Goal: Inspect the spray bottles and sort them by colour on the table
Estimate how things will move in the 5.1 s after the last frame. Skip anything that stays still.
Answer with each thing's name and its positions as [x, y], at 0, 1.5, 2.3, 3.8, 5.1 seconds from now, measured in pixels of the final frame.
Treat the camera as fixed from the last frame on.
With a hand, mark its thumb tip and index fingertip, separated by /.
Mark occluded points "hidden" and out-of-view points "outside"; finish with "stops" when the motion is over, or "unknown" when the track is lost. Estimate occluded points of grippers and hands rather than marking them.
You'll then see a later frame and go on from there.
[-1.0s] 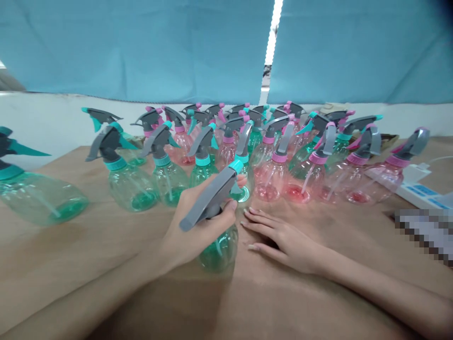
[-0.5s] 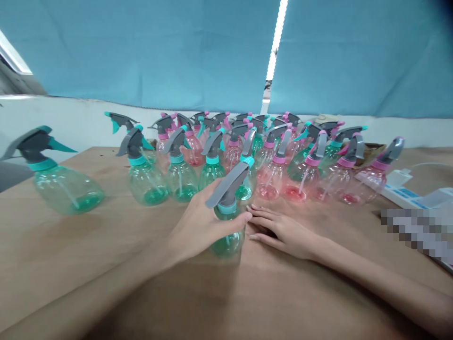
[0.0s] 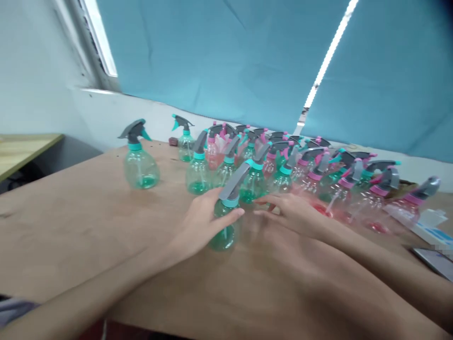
green spray bottle with grey trigger head: [224, 213] [169, 171] [169, 159] stops
green spray bottle with grey trigger head: [198, 167] [197, 172] [205, 193] [275, 203] [276, 202]
left hand: [243, 208]/[234, 205] [177, 159]/[169, 147] [185, 195]/[180, 183] [292, 189]/[301, 180] [289, 190]/[296, 183]
right hand: [258, 212]/[252, 204] [186, 163]/[197, 161] [201, 187]/[205, 184] [281, 236]/[270, 215] [282, 231]/[270, 215]

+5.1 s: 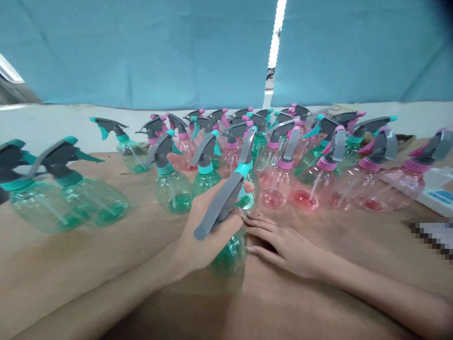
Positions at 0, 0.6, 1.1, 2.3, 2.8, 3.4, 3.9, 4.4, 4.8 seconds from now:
left hand: [238, 212]/[248, 198] [239, 208]/[249, 185] [240, 209]/[251, 188] [241, 210]/[251, 191] [234, 212]/[243, 206] [239, 208]/[247, 187] stops

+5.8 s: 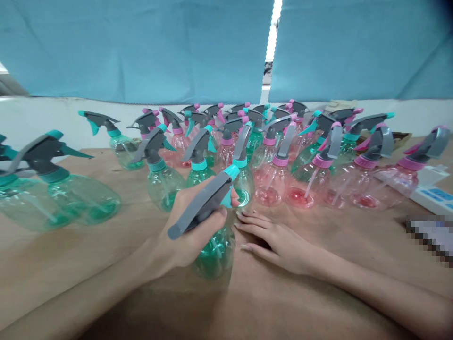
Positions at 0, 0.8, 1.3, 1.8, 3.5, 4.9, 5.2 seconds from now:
left hand: [222, 211]/[233, 209] [228, 202]/[236, 181] [228, 200]/[235, 181] [229, 201]/[237, 181] [221, 208]/[237, 194] [225, 205]/[237, 181] [225, 208]/[239, 184]

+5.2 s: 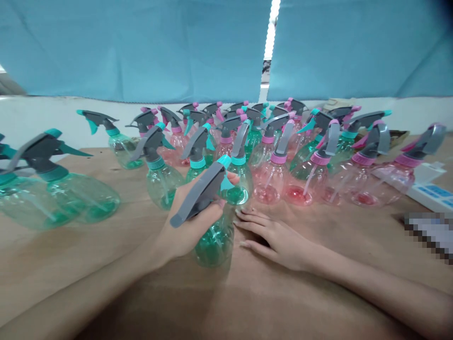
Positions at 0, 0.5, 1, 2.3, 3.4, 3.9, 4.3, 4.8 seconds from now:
green spray bottle with grey trigger head: [211, 222] [211, 224] hidden [83, 270] [122, 192] [121, 183] stops
right hand: [244, 246]/[233, 223] [244, 246]/[232, 222] [244, 257]/[235, 225] [60, 310]/[113, 243] [109, 208]/[132, 169] [106, 211]/[129, 180] [149, 196]/[170, 168] [148, 187]/[170, 172]

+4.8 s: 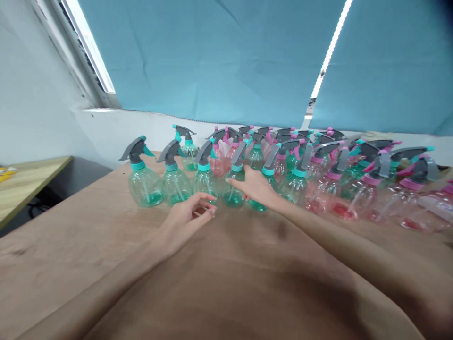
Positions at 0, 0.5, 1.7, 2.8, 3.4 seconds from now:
green spray bottle with grey trigger head: [235, 179] [244, 211] [314, 224] [311, 224] [308, 218]
left hand: [215, 208]/[215, 203] [252, 204]/[235, 180] [324, 211]/[334, 191] [316, 211]/[324, 209] [316, 206]/[323, 190]
right hand: [229, 180]/[238, 172] [241, 219]/[246, 205] [318, 263]/[298, 221] [317, 257]/[298, 222] [316, 249]/[298, 223]

